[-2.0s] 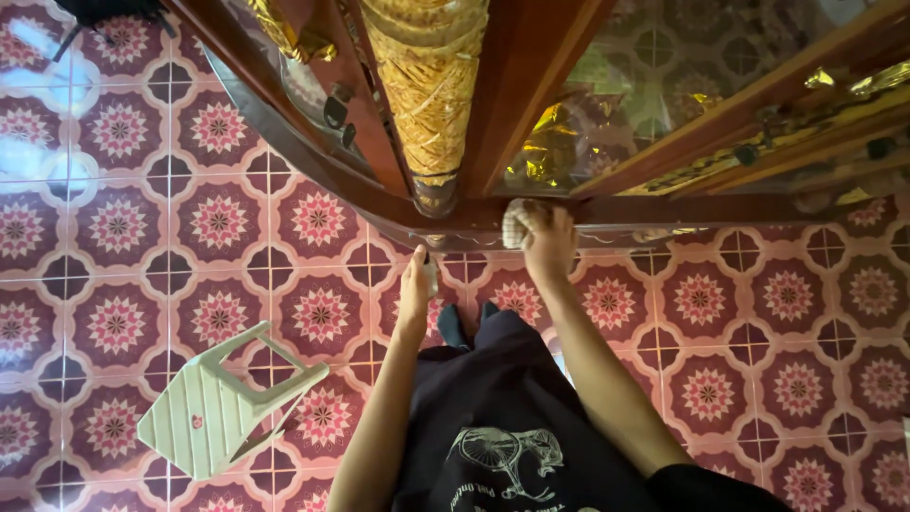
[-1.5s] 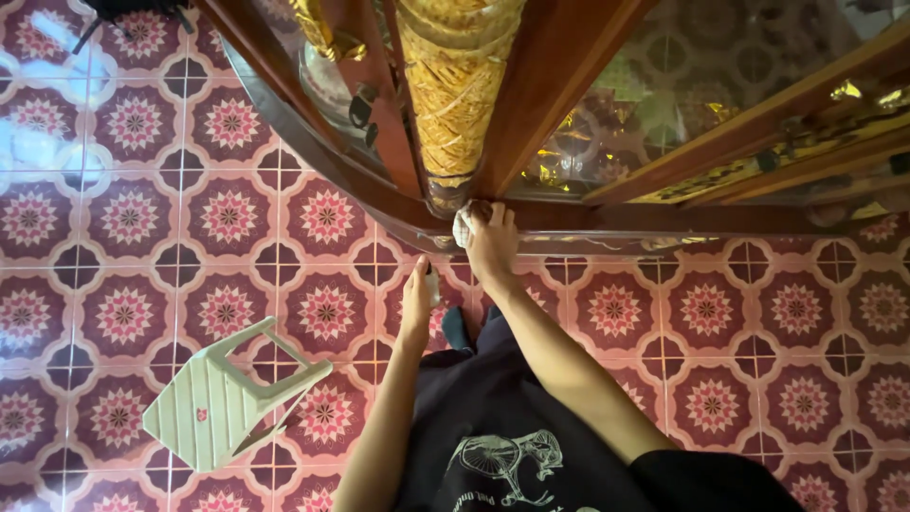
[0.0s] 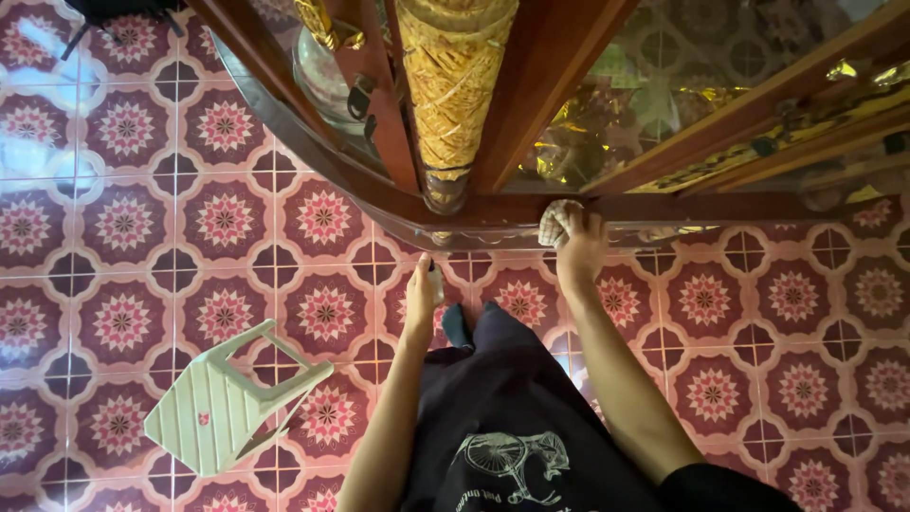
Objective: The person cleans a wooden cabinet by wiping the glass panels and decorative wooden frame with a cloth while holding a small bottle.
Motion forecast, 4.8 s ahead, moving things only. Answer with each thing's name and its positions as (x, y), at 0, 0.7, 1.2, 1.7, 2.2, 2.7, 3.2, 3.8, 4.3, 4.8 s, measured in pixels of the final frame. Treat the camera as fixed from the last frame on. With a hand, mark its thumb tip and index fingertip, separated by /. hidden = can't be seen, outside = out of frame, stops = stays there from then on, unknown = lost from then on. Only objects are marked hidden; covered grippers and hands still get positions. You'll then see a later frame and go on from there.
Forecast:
white checked cloth: (557, 222) (487, 229) (499, 220) (536, 223) (557, 225) (639, 259) (636, 276) (657, 280) (662, 281) (710, 230)
small clear spray bottle: (435, 283) (432, 276) (439, 278) (466, 268) (521, 271) (559, 269) (600, 250) hidden hidden (621, 273)
left hand: (424, 258)/(441, 272) (418, 255)/(437, 258) (427, 253)/(444, 257) (454, 244)/(469, 260) (511, 246)/(521, 265) (551, 243)/(554, 267) (611, 225)/(593, 228) (622, 225)/(616, 237) (643, 225)/(633, 239) (617, 242)/(625, 256)
right hand: (567, 228)/(570, 205) (497, 225)/(490, 218) (497, 224)/(492, 213) (548, 237)/(536, 221) (564, 240)/(556, 218) (654, 262)/(649, 239) (652, 275)/(651, 259) (672, 276)/(673, 260) (675, 278)/(673, 262) (717, 242)/(728, 219)

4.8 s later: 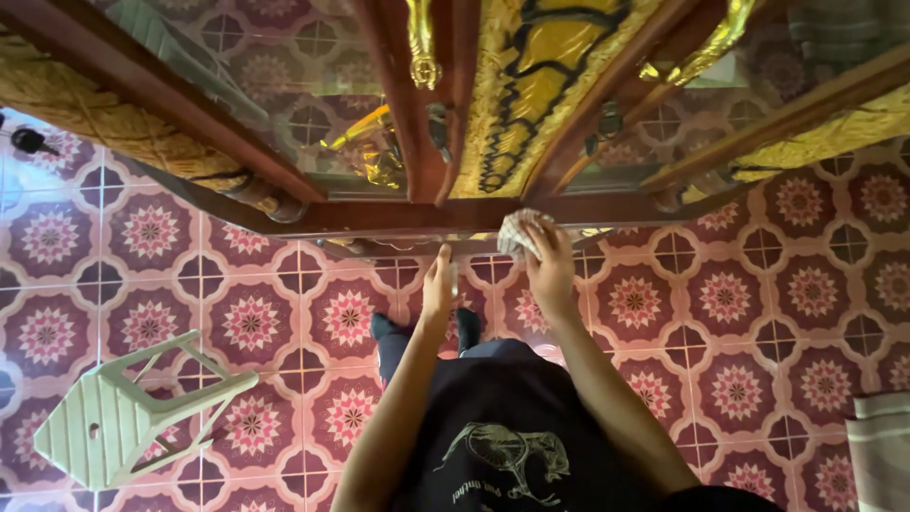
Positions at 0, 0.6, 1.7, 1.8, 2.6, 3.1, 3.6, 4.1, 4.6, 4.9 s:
white checked cloth: (516, 233) (450, 225) (445, 227) (455, 229) (452, 223) (484, 227) (445, 226) (480, 226) (467, 226) (470, 222)
small clear spray bottle: (454, 277) (418, 294) (422, 290) (425, 288) (424, 294) (423, 290) (408, 296) (430, 288) stops
left hand: (444, 246)/(461, 261) (402, 269)/(418, 291) (406, 265)/(423, 266) (408, 261)/(428, 275) (406, 272)/(427, 287) (405, 269)/(425, 285) (388, 274)/(403, 274) (414, 265)/(431, 281) (422, 266)/(435, 275) (413, 263)/(433, 276)
right hand: (528, 245)/(528, 222) (462, 238)/(449, 218) (466, 229)/(446, 207) (474, 224)/(454, 208) (466, 223)/(451, 203) (503, 231)/(486, 206) (455, 223)/(446, 206) (500, 224)/(479, 199) (484, 222)/(491, 204) (479, 231)/(474, 214)

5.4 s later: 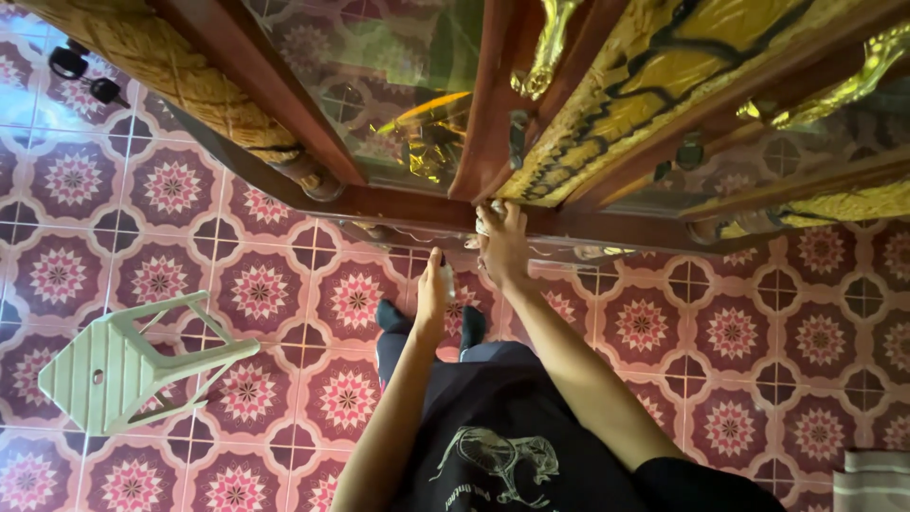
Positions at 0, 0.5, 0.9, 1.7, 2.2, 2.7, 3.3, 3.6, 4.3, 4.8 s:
white checked cloth: (486, 223) (498, 216) (528, 219) (533, 227) (568, 233) (507, 226) (527, 231) (505, 230) (501, 227) (512, 224)
small clear spray bottle: (448, 279) (442, 275) (453, 273) (468, 278) (473, 278) (465, 284) (451, 289) (441, 289) (433, 287) (405, 274)
left hand: (433, 254)/(450, 275) (429, 250)/(445, 272) (440, 249)/(455, 270) (457, 251)/(471, 275) (460, 248)/(477, 270) (451, 258)/(467, 276) (436, 262)/(450, 289) (427, 263)/(440, 288) (419, 260)/(431, 288) (391, 244)/(409, 267)
right hand: (484, 231)/(479, 203) (497, 230)/(485, 201) (530, 232)/(527, 198) (529, 235)/(527, 214) (556, 249)/(565, 225) (503, 243)/(504, 214) (523, 246)/(530, 215) (505, 240)/(497, 213) (501, 240)/(498, 215) (507, 241)/(512, 208)

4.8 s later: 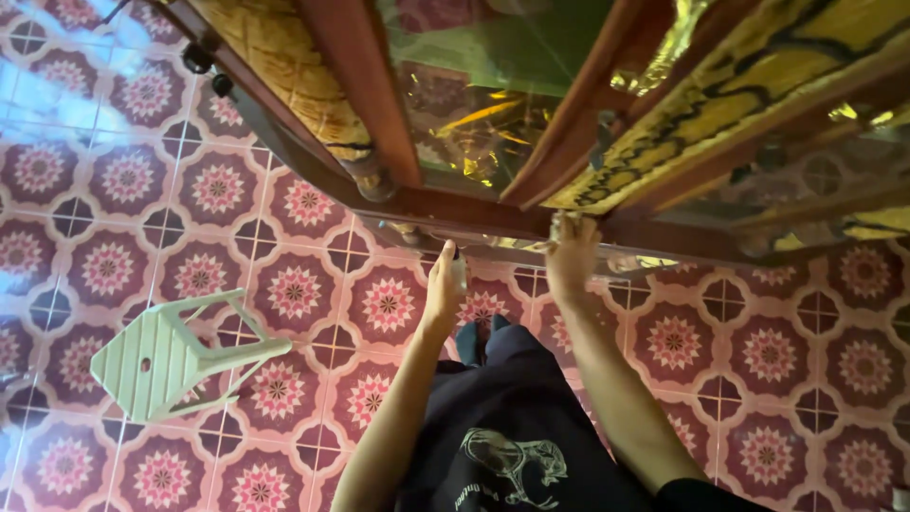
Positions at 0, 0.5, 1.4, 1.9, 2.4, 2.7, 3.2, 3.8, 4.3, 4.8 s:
white checked cloth: (563, 228) (520, 224) (548, 229) (508, 229) (534, 233) (526, 236) (566, 260) (610, 297) (663, 294) (685, 298)
small clear spray bottle: (459, 272) (436, 262) (430, 264) (447, 262) (455, 278) (462, 280) (487, 284) (555, 292) (607, 271) (609, 279)
left hand: (448, 242)/(463, 265) (422, 237)/(439, 251) (415, 240)/(433, 254) (431, 235)/(449, 249) (440, 251)/(449, 278) (448, 252)/(455, 280) (477, 258)/(493, 270) (553, 266)/(559, 286) (618, 247)/(610, 258) (622, 249)/(606, 250)
right hand: (556, 244)/(564, 212) (508, 245)/(513, 215) (542, 252)/(548, 220) (510, 248)/(504, 215) (528, 251)/(533, 223) (530, 254)/(525, 223) (566, 261)/(566, 245) (608, 303)/(608, 279) (666, 301)/(664, 273) (686, 299)/(682, 278)

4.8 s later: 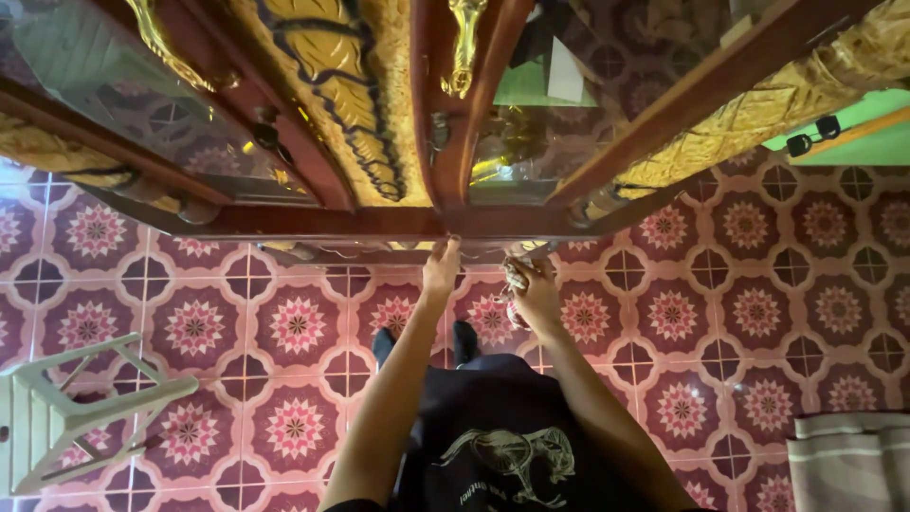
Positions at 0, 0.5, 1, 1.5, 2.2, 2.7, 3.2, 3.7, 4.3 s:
white checked cloth: (516, 277) (518, 278) (526, 226) (440, 230) (442, 229) (490, 229) (460, 231) (424, 236) (478, 229)
small clear spray bottle: (442, 270) (441, 277) (440, 286) (424, 292) (425, 302) (436, 296) (420, 305) (416, 302) (427, 297)
left hand: (454, 238)/(450, 240) (458, 242)/(456, 245) (426, 260)/(442, 269) (410, 267)/(428, 280) (408, 281)/(423, 277) (419, 271)/(438, 287) (405, 281)/(424, 293) (398, 276)/(409, 272) (412, 273)/(430, 288)
right hand: (518, 279)/(511, 259) (519, 284)/(514, 260) (523, 246)/(526, 217) (447, 245)/(440, 209) (448, 251)/(447, 213) (492, 242)/(492, 210) (463, 252)/(458, 214) (432, 247)/(417, 210) (484, 243)/(481, 215)

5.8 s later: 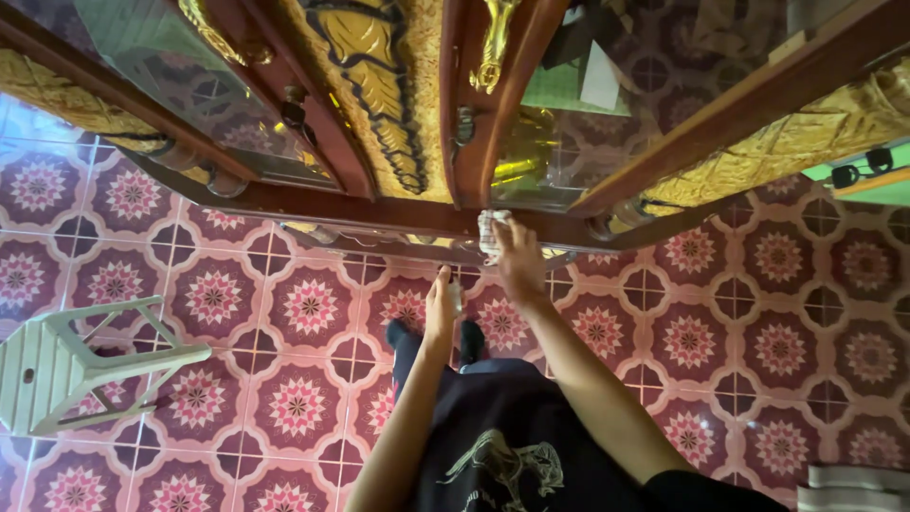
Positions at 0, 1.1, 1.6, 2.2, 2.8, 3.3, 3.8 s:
white checked cloth: (492, 232) (481, 232) (408, 222) (509, 228) (475, 228) (510, 226) (502, 235)
small clear spray bottle: (455, 294) (424, 290) (405, 297) (417, 286) (412, 284) (419, 289) (446, 288)
left hand: (442, 271)/(457, 287) (412, 262)/(429, 275) (391, 274)/(403, 270) (408, 259)/(423, 277) (403, 256)/(419, 274) (410, 264)/(427, 279) (437, 260)/(449, 282)
right hand: (509, 253)/(495, 220) (488, 255)/(481, 220) (423, 242)/(404, 211) (507, 244)/(509, 219) (478, 245)/(478, 214) (507, 248)/(511, 217) (510, 257)/(504, 221)

